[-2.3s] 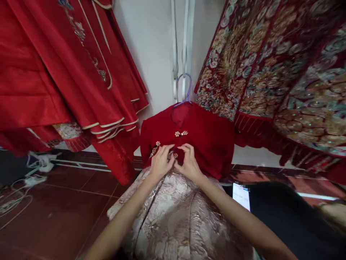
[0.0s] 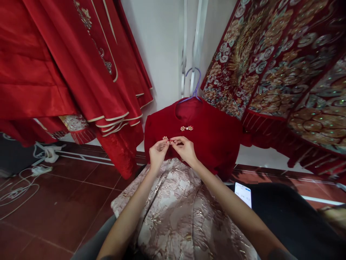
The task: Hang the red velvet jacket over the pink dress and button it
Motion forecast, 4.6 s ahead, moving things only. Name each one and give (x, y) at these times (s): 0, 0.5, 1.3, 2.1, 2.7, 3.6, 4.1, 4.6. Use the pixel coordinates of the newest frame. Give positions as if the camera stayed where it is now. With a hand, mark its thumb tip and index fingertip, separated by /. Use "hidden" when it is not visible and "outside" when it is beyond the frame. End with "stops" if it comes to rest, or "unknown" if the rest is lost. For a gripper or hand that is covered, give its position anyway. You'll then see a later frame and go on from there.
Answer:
left hand: (169, 144)/(168, 141) (168, 144)/(167, 142) (161, 154)/(157, 145) (166, 156)/(165, 152) (168, 154)/(166, 151) stops
right hand: (172, 143)/(171, 140) (171, 142)/(170, 141) (185, 167)/(184, 162) (172, 157)/(173, 155) (170, 153)/(171, 153) (171, 151)/(172, 153) (183, 157)/(182, 153) (174, 161)/(174, 152)

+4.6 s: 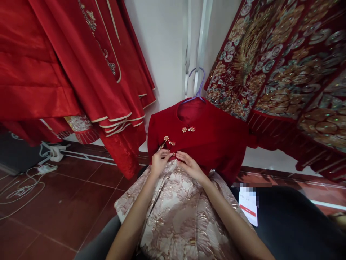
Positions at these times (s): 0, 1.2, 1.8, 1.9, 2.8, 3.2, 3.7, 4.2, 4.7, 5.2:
red velvet jacket: (195, 139) (196, 138) (197, 138) (197, 138) (199, 138) (207, 125) (197, 117) (201, 124) (208, 127) (217, 146)
pink brocade dress: (181, 209) (181, 209) (181, 209) (181, 209) (181, 209) (181, 209) (181, 209) (188, 196) stops
left hand: (172, 154)/(170, 153) (171, 142)/(171, 141) (177, 135)/(180, 142) (182, 137)/(180, 143) (187, 127)/(190, 123) (159, 123)/(161, 109) (150, 116)/(153, 113) (151, 116)/(153, 117) (169, 106)/(170, 109) (173, 101)/(169, 111)
right hand: (177, 162)/(177, 153) (186, 159)/(188, 158) (191, 155)/(193, 154) (193, 154)/(194, 153) (204, 138)/(206, 130) (207, 139)/(221, 132) (220, 123)/(231, 113) (225, 130)/(227, 121) (236, 124)/(227, 121) unknown

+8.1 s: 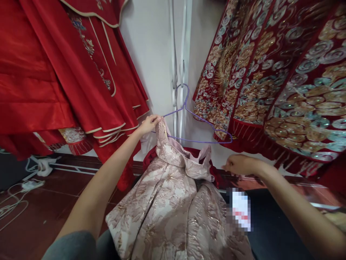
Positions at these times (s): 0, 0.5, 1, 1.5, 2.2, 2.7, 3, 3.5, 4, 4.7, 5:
right hand: (221, 164)/(228, 170) (221, 143)/(220, 146) (241, 149)/(240, 152) (241, 128)/(241, 129) (246, 139)/(247, 140) (223, 116)/(222, 117) (211, 116)/(210, 115) (228, 116)/(228, 113) (228, 134)/(228, 137) (221, 160)/(215, 157) (228, 188)/(226, 184)

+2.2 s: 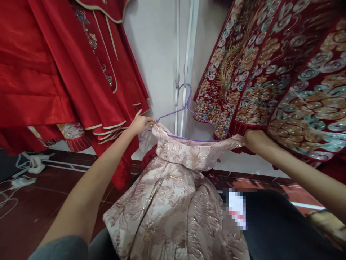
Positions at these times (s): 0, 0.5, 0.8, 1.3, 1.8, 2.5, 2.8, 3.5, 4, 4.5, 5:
left hand: (153, 122)/(156, 123) (155, 125)/(157, 125) (158, 127)/(157, 128) (159, 121)/(157, 125) (164, 116)/(164, 122) (165, 116)/(163, 122) (167, 115)/(164, 123) (166, 116)/(163, 124) (166, 116)/(163, 123) (169, 118)/(167, 126) (160, 127)/(160, 126)
right hand: (246, 141)/(246, 142) (225, 118)/(224, 118) (213, 117)/(211, 117) (229, 118)/(229, 115) (228, 136)/(229, 139) (223, 161)/(216, 158) (227, 188)/(226, 185) (236, 172)/(245, 174) (246, 152)/(256, 153) (214, 120)/(215, 120) (218, 123)/(217, 121)

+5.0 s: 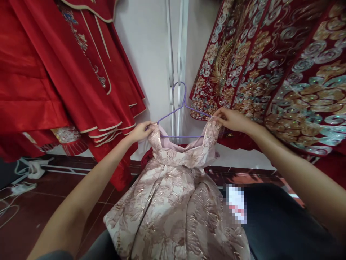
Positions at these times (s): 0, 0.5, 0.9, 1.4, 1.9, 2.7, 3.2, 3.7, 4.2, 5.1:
red velvet jacket: (146, 159) (146, 159) (146, 159) (146, 159) (146, 159) (148, 155) (146, 150) (144, 148) (157, 129) (168, 122)
pink brocade dress: (175, 197) (172, 183) (172, 187) (174, 195) (172, 189) (177, 174) (177, 175) (178, 178) (178, 182) (174, 192)
left hand: (156, 127)/(156, 126) (158, 122)/(155, 126) (159, 123)/(156, 126) (145, 119)/(148, 118) (142, 132)/(141, 132) (148, 153)/(153, 147) (143, 145)/(142, 143) (148, 140)/(147, 138) (157, 118)/(157, 117) (158, 92)/(156, 92)
right hand: (214, 119)/(213, 117) (209, 121)/(207, 122) (212, 123)/(210, 123) (209, 122)/(207, 113) (211, 120)/(210, 108) (204, 104)/(204, 108) (206, 107)/(207, 109) (207, 110)/(206, 112) (207, 117)/(205, 110) (196, 136)/(196, 133)

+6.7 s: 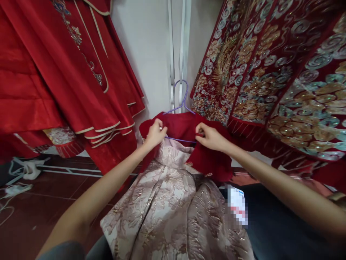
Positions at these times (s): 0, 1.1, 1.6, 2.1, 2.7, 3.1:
red velvet jacket: (187, 132) (185, 144) stops
left hand: (164, 130)/(163, 128) (174, 141)/(174, 140) (177, 142)/(176, 140) (177, 141)/(179, 140) (164, 164)/(165, 159) (167, 164)/(165, 167)
right hand: (197, 138)/(198, 134) (180, 140)/(177, 137) (179, 139)/(177, 137) (179, 141)/(182, 133) (177, 163)/(176, 157) (177, 162)/(182, 159)

